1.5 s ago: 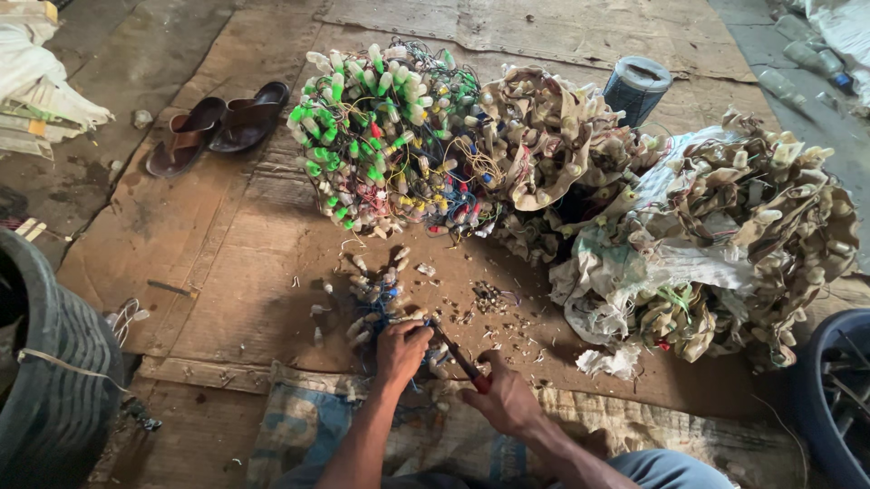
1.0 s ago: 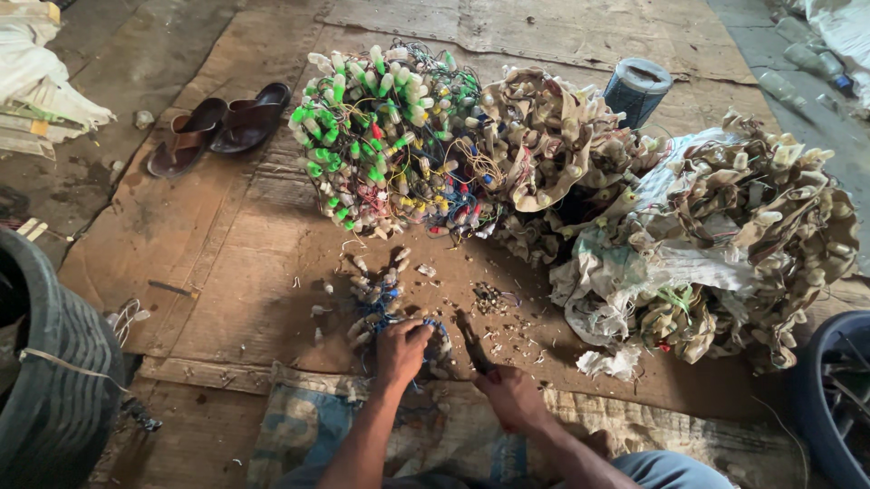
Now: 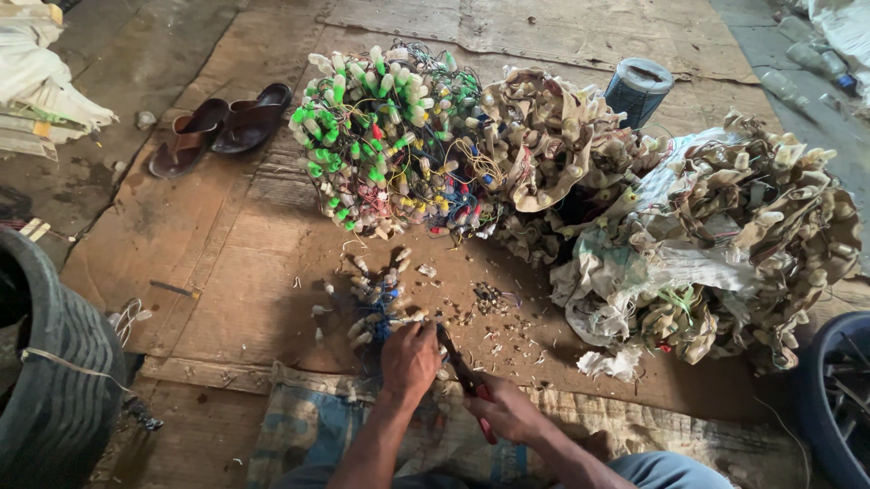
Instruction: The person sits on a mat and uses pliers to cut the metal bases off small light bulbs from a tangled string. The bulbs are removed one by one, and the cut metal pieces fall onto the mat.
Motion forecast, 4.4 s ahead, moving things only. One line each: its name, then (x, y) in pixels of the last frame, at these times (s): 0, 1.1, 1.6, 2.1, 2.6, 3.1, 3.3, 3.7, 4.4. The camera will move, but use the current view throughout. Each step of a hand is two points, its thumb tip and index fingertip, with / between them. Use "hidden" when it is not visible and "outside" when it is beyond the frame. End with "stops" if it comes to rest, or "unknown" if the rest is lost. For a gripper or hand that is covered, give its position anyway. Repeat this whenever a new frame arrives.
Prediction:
red-handled pliers: (466, 379) (494, 371) (529, 373) stops
left hand: (434, 338)/(432, 321) (418, 316)/(413, 318) (421, 321)/(413, 323) (443, 357)/(447, 338) (437, 359)/(438, 353) (442, 344)/(440, 340) (441, 348)/(438, 348) (446, 343)/(441, 341) (440, 335)/(442, 325)
right hand: (468, 400)/(473, 401) (494, 384)/(503, 392) (457, 371)/(457, 351) (459, 346)/(455, 341) (459, 339)/(455, 338) (462, 336)/(457, 331) (466, 343)/(460, 331) (479, 331)/(477, 322) (465, 325)/(463, 320)

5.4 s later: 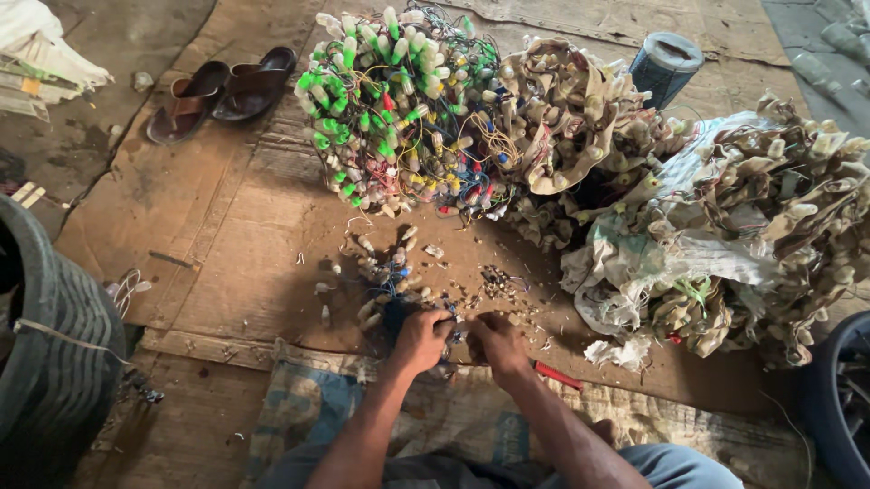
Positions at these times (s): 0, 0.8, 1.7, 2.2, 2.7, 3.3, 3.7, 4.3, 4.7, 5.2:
red-handled pliers: (534, 365) (534, 365) (534, 365) (534, 365) (534, 365) (534, 365) (534, 365) (534, 365) (534, 365) (527, 398)
right hand: (470, 320)/(470, 329) (466, 319)/(462, 328) (511, 317)/(509, 306) (533, 317)/(537, 311) (486, 336)/(486, 312) (476, 318)/(472, 311) (462, 326)/(459, 318) (469, 320)/(461, 312) (494, 333)/(494, 315) (533, 398)/(542, 388)

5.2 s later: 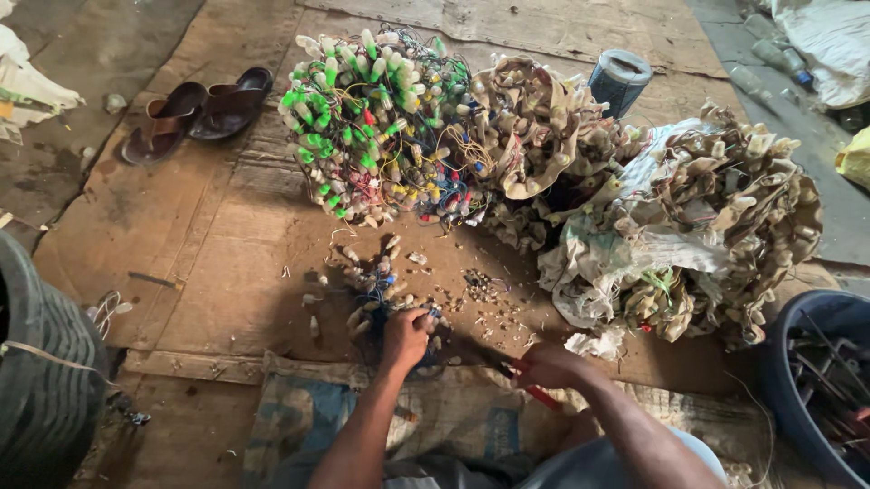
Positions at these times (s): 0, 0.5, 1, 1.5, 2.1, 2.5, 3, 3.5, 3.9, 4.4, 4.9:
red-handled pliers: (514, 368) (494, 351) (487, 332) (486, 335) (478, 336) (520, 299) (487, 333) (480, 334) (481, 338) (478, 337) (506, 327)
right hand: (518, 386)/(526, 376) (483, 381)/(487, 374) (479, 373)/(483, 368) (481, 370)/(488, 368) (467, 367)/(472, 376) (500, 322)/(507, 343) (479, 365)/(486, 385) (474, 370)/(486, 375) (477, 374)/(482, 377) (461, 361)/(477, 374) (494, 351)/(507, 360)

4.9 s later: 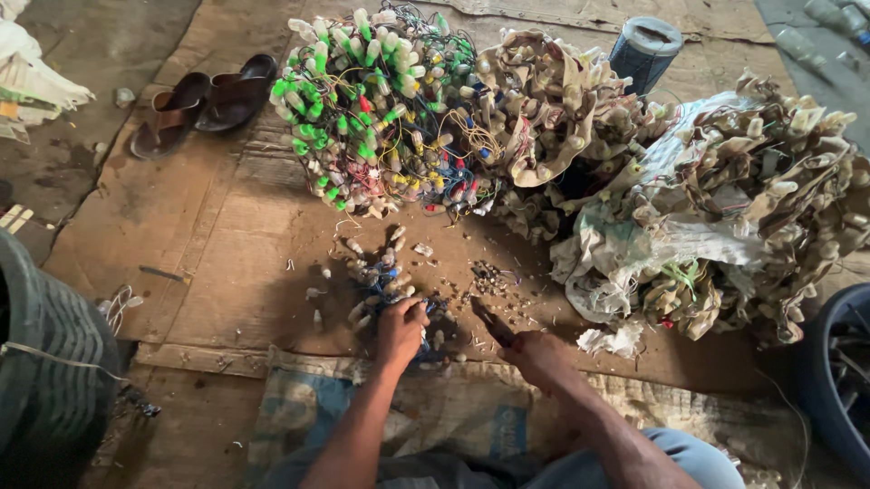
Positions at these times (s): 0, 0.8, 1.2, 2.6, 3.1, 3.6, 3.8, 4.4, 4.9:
red-handled pliers: (506, 337) (526, 365) stops
left hand: (424, 306)/(426, 304) (427, 301)/(426, 291) (444, 343)/(452, 324) (448, 329)/(444, 330) (442, 326)/(448, 313) (434, 307)/(432, 302) (445, 322)/(444, 318) (449, 324)/(446, 318) (445, 320)/(440, 313)
right hand: (502, 352)/(516, 360) (449, 357)/(454, 357) (466, 336)/(468, 350) (466, 324)/(463, 322) (462, 321)/(460, 315) (432, 367)/(432, 357) (448, 347)/(453, 346) (460, 324)/(459, 326) (461, 325)/(458, 321)

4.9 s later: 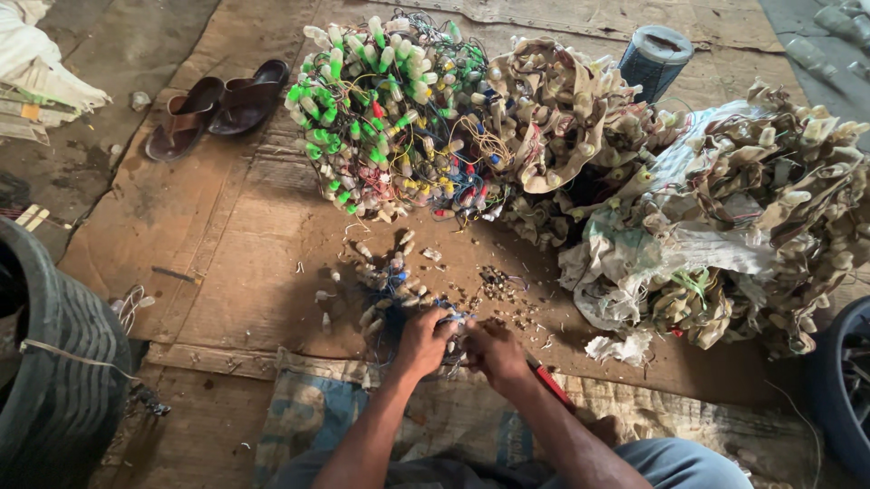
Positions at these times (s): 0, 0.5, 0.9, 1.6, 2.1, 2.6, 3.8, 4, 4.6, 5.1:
red-handled pliers: (537, 368) (537, 368) (537, 368) (537, 368) (537, 368) (525, 388) (521, 397) (502, 399) (474, 376) (474, 372)
left hand: (453, 323)/(449, 316) (453, 320)/(450, 318) (455, 326)/(455, 318) (454, 332)/(458, 323) (451, 333)/(448, 330) (446, 322)/(445, 319) (432, 318)/(427, 317) (431, 317)/(427, 322) (434, 309)/(433, 310) (440, 314)/(437, 319)
right hand: (470, 328)/(467, 324) (478, 330)/(473, 324) (466, 330)/(464, 330) (465, 332)/(461, 329) (467, 327)/(463, 320) (481, 331)/(479, 325) (502, 415)/(495, 394) (489, 416)/(489, 405) (478, 409)/(475, 391) (479, 408)/(477, 396)

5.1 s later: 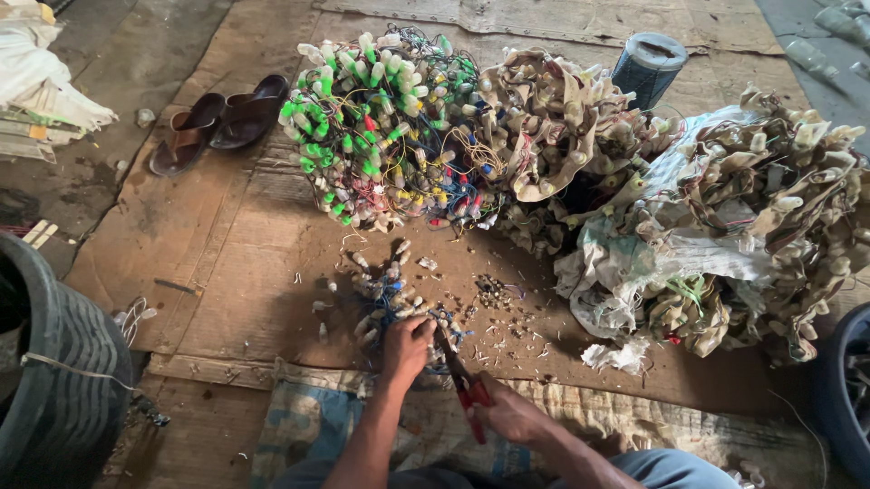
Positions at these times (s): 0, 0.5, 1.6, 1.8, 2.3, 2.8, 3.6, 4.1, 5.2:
right hand: (473, 416)/(472, 404) (471, 411)/(472, 398) (469, 387)/(475, 394) (469, 389)/(474, 391) (472, 392)/(475, 386) (478, 391)/(485, 381) (462, 383)/(474, 406) (465, 391)/(480, 385) (471, 383)/(477, 382)

